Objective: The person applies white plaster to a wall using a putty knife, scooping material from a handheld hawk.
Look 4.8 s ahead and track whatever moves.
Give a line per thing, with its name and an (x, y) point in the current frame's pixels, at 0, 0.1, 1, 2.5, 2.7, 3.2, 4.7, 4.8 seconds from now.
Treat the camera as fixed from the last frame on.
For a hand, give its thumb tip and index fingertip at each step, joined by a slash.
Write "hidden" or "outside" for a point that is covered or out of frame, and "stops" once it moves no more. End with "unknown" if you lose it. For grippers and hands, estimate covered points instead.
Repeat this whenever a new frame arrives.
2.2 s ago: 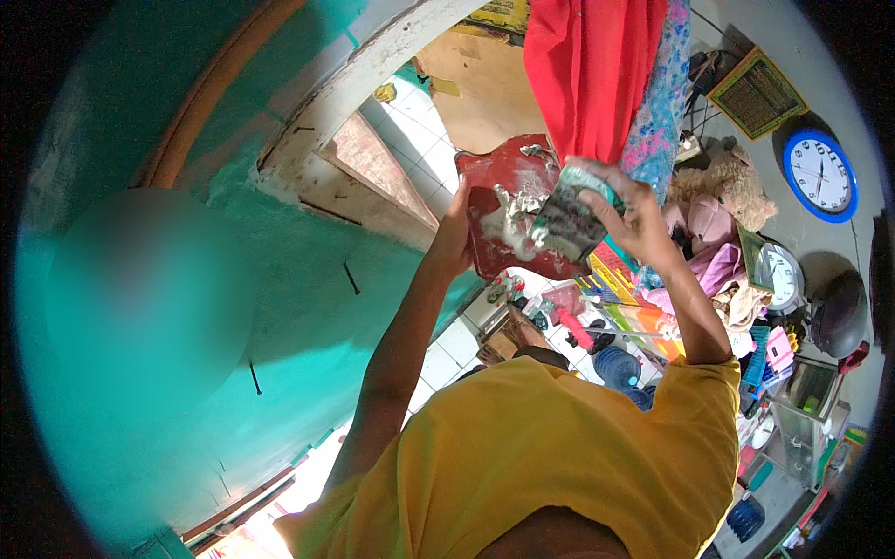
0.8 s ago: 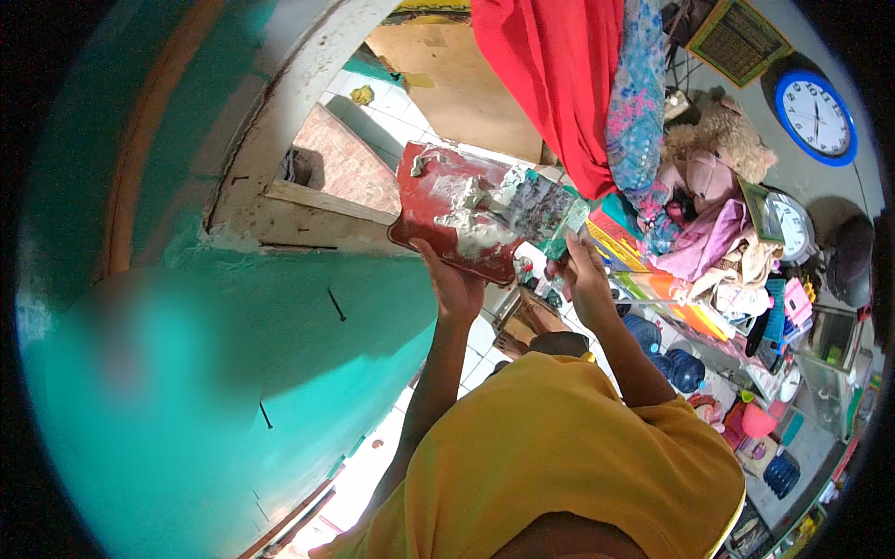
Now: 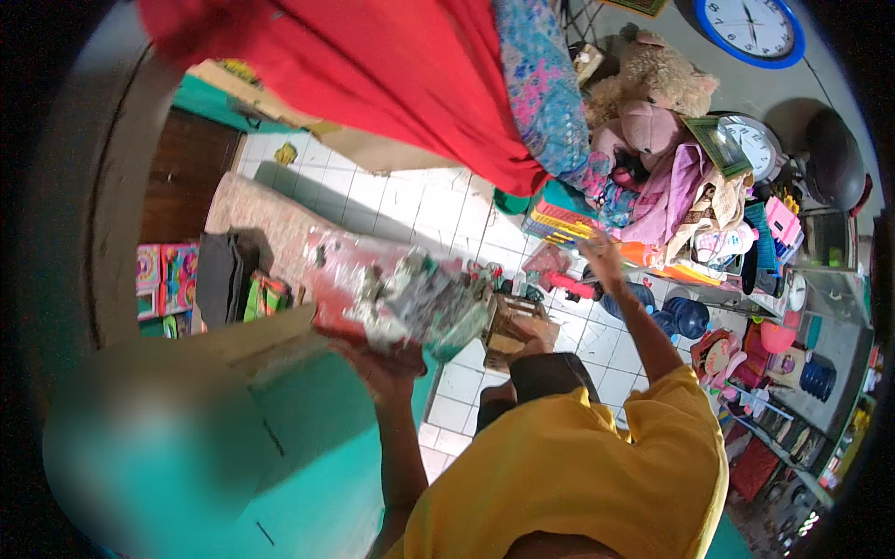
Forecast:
dark red plaster hawk: (371, 286) (365, 291) (381, 253) (364, 275) (376, 271) hidden (400, 294) (400, 295)
wide putty knife: (441, 310) (435, 312) (447, 274) (450, 297) (462, 296) hidden (484, 308) (484, 309)
red curtain: (378, 70) (378, 70) (378, 70) outside outside outside outside outside
left hand: (325, 357)/(367, 317) (326, 344)/(357, 311) (348, 302)/(385, 271) (342, 315)/(375, 281) (354, 311)/(385, 278) unknown
right hand: (579, 245)/(593, 229) (622, 224)/(642, 210) (605, 121)/(616, 102) unknown

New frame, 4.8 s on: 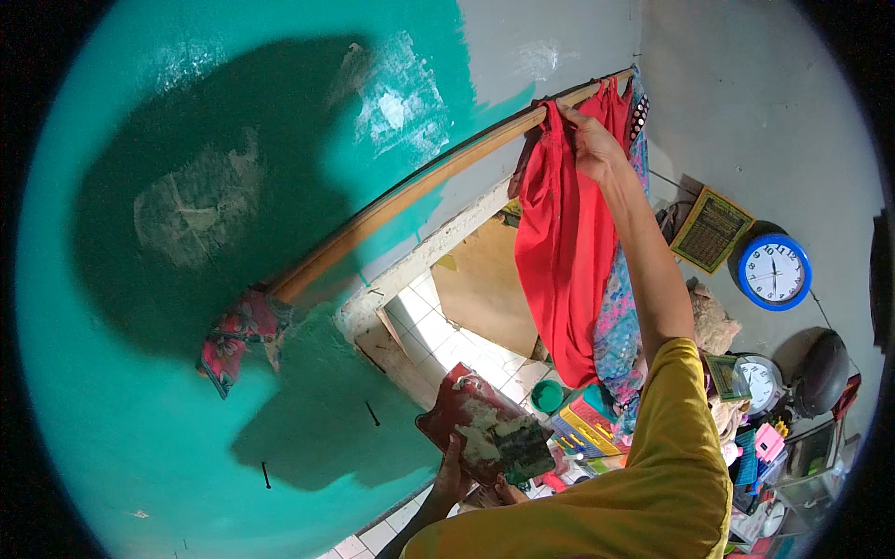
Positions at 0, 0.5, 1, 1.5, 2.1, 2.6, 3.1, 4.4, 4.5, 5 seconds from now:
dark red plaster hawk: (475, 421) (476, 423) (468, 416) (465, 416) (433, 427) (440, 423) (450, 425) (520, 343) (527, 341) (581, 308)
wide putty knife: (527, 451) (526, 451) (519, 444) (518, 439) (475, 453) (483, 455) (500, 456) (539, 394) (546, 392) (616, 348)
red curtain: (568, 235) (564, 236) (563, 229) (565, 225) (563, 218) (566, 218) (555, 227) (544, 191) (554, 190) (553, 187)
right hand: (562, 102)/(545, 108) (560, 108)/(545, 115) (560, 112)/(542, 120) (554, 125)/(547, 130) (530, 117)/(542, 134) (534, 119)/(542, 131) (530, 119)/(535, 139) (541, 147)/(525, 132) (566, 148)/(546, 127) (693, 326)/(684, 315)

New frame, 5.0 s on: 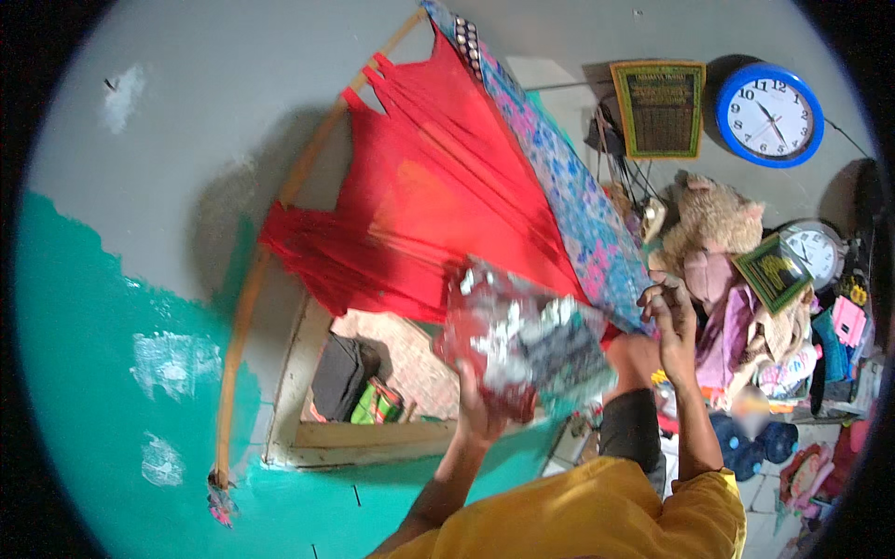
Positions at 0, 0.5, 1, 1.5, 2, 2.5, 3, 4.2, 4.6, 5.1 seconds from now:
dark red plaster hawk: (501, 335) (524, 294) (539, 290) (567, 328) (559, 325) (563, 323) (565, 321) (561, 321) (562, 323) (568, 327)
wide putty knife: (566, 359) (595, 292) (619, 249) (451, 5) outside outside outside outside outside outside
left hand: (454, 365)/(498, 349) (509, 315)/(528, 294) (527, 310)/(546, 305) (558, 354)/(555, 342) (554, 354)/(547, 340) (551, 347)/(556, 344) (554, 344)/(559, 338) (550, 342)/(557, 340) (554, 344)/(558, 341) (559, 349)/(563, 345)
right hand: (660, 296)/(650, 276) (629, 324)/(624, 316) (647, 280)/(651, 265) (456, 5)/outside outside outside outside outside outside outside

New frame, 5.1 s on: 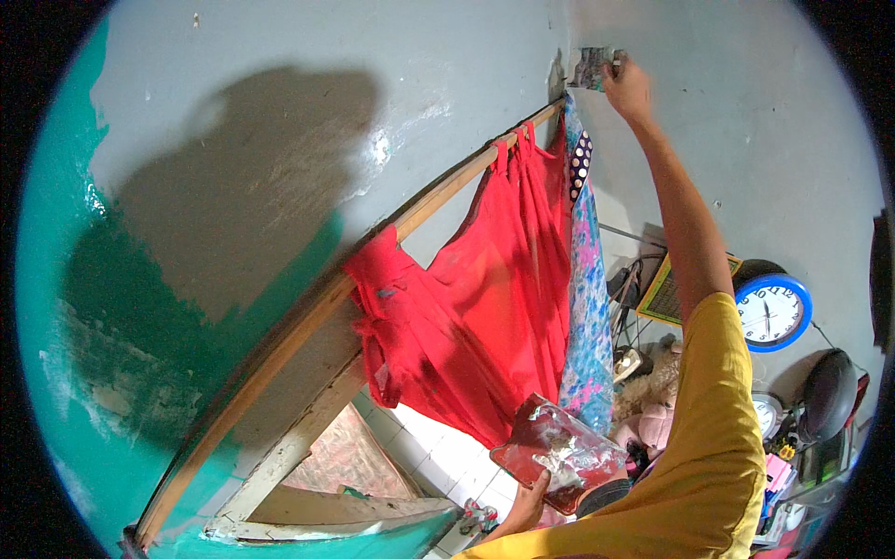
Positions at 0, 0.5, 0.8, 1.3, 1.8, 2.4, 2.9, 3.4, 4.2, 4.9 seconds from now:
dark red plaster hawk: (557, 453) (557, 452) (564, 454) (555, 454) (549, 449) (553, 446) (556, 448) (554, 447) (560, 437) (568, 437)
wide putty knife: (597, 68) (577, 76) (574, 80) (575, 75) (585, 71) (584, 72) (568, 74) (575, 72) (568, 70) (558, 54)
left hand: (545, 471)/(544, 467) (548, 470)/(543, 462) (551, 473)/(548, 465) (544, 473)/(543, 466) (534, 485)/(534, 463) (537, 466)/(540, 464) (540, 468)/(542, 466) (537, 469)/(538, 464) (549, 460)/(545, 458) (558, 459)/(551, 449)
right hand: (606, 64)/(615, 57) (585, 78)/(594, 64) (592, 79)/(596, 64) (581, 81)/(592, 63) (598, 73)/(610, 59) (603, 76)/(608, 68) (591, 76)/(594, 69) (594, 71)/(598, 67) (575, 43)/(581, 47) (565, 27)/(568, 34)

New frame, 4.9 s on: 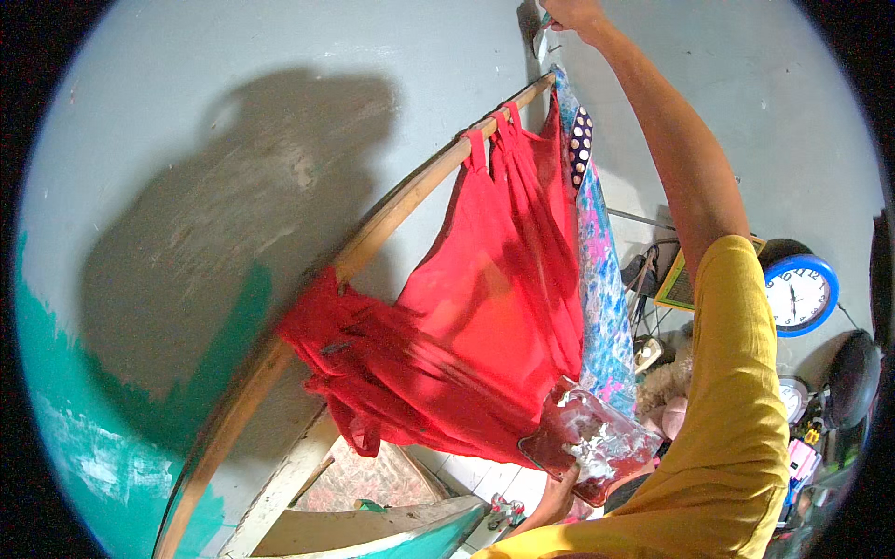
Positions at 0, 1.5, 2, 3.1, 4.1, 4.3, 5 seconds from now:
dark red plaster hawk: (587, 442) (589, 447) (583, 448) (581, 439) (621, 362) (617, 366) (600, 411)
wide putty knife: (543, 28) (581, 40) (563, 43) (682, 269) (668, 340) (667, 347) (671, 400)
left hand: (577, 466)/(570, 454) (578, 469)/(573, 457) (569, 469)/(569, 462) (550, 454)/(562, 451) (566, 349)/(598, 342) (555, 352)/(590, 344) (514, 398)/(573, 382)
right hand: outside/(551, 5) (591, 38)/(593, 15) (570, 45)/(570, 22) (706, 273)/(697, 254) (679, 354)/(683, 351) (682, 361)/(683, 358) (689, 414)/(691, 411)

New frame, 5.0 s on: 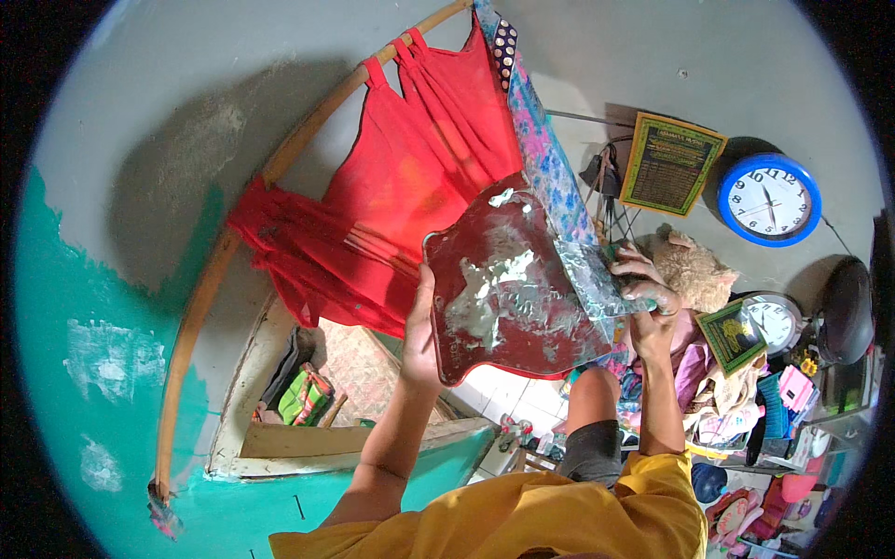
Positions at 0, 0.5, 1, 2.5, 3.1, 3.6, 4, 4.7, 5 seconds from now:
dark red plaster hawk: (509, 286) (510, 296) (511, 296) (549, 317) (566, 305) (559, 298) (560, 293) (568, 299) (561, 286)
wide putty knife: (601, 284) (639, 322) (663, 340) (641, 350) (652, 320) (652, 324) (664, 322) (659, 309) (679, 302)
left hand: (422, 274)/(476, 257) (427, 282)/(482, 276) (446, 302)/(493, 285) (471, 297)/(519, 289) (494, 288)/(542, 281) (488, 285)/(538, 281) (490, 285)/(541, 280) (492, 284)/(537, 278) (482, 282)/(529, 273)
right hand: (625, 302)/(625, 298) (654, 341)/(657, 334) (689, 348)/(689, 325) (653, 374)/(655, 366) (665, 364)/(673, 350) (669, 356)/(669, 344) (679, 351)/(677, 340) (676, 342)/(674, 326) (693, 329)/(701, 312)

